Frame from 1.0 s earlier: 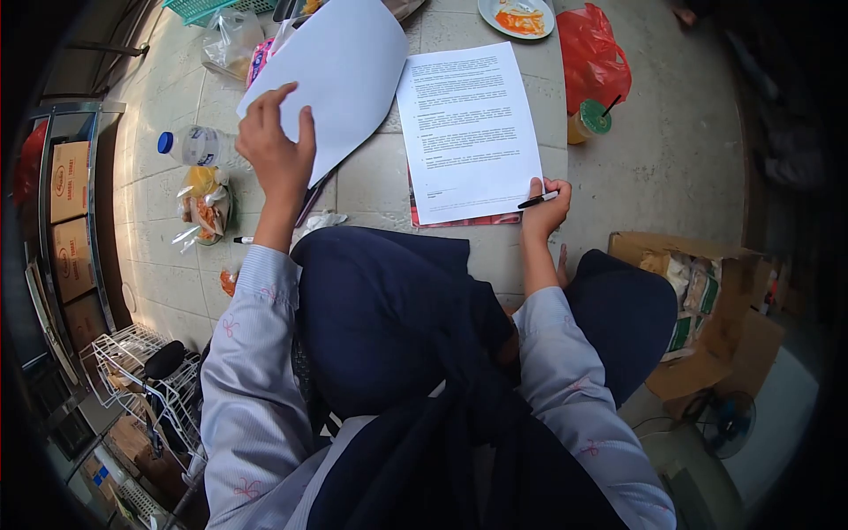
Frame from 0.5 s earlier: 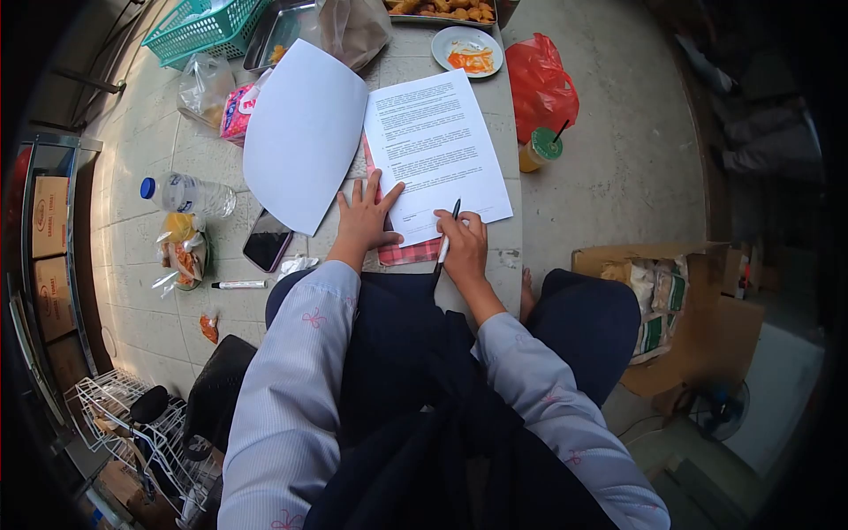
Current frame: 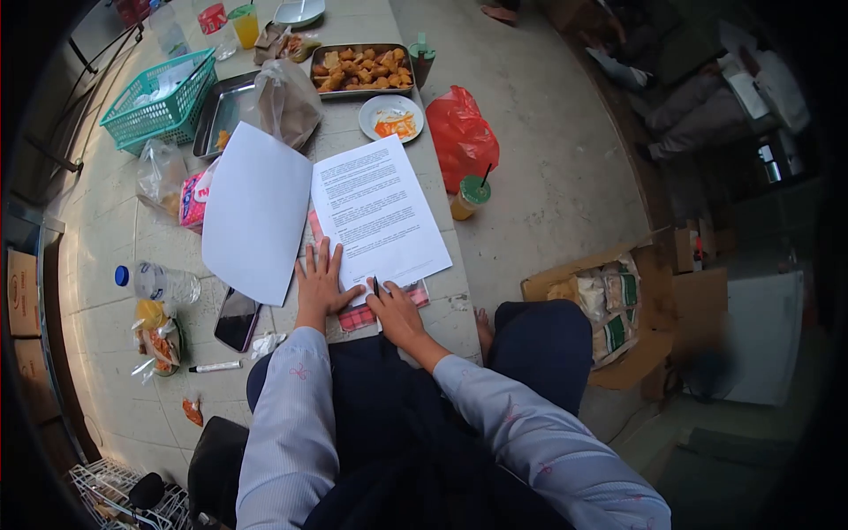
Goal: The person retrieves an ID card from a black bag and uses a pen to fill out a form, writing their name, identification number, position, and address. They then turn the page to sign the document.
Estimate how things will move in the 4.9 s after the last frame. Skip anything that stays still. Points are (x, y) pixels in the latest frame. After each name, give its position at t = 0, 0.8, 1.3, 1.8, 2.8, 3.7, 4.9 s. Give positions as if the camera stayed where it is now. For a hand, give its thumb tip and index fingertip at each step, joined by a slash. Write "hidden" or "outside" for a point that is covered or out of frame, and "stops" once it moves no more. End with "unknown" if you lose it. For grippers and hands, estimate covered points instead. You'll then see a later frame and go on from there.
stapled white paper form: (355, 215) (349, 213) (339, 217) (339, 217) (339, 217) (335, 210) (329, 219)
black and white pen: (378, 294) (387, 293) (387, 280) (396, 286) (397, 274) (390, 275) (434, 116)
left hand: (361, 291)/(336, 243) (358, 277)/(342, 236) (359, 279)/(340, 240) (357, 277)/(347, 238) (356, 276)/(349, 262) (352, 277)/(348, 262) (356, 279)/(351, 253)
right hand: (378, 308)/(373, 299) (371, 282)/(373, 270) (366, 255)/(367, 254) (375, 262)/(369, 265) (375, 257)/(367, 262) (369, 263)/(364, 260) (408, 117)/(408, 119)

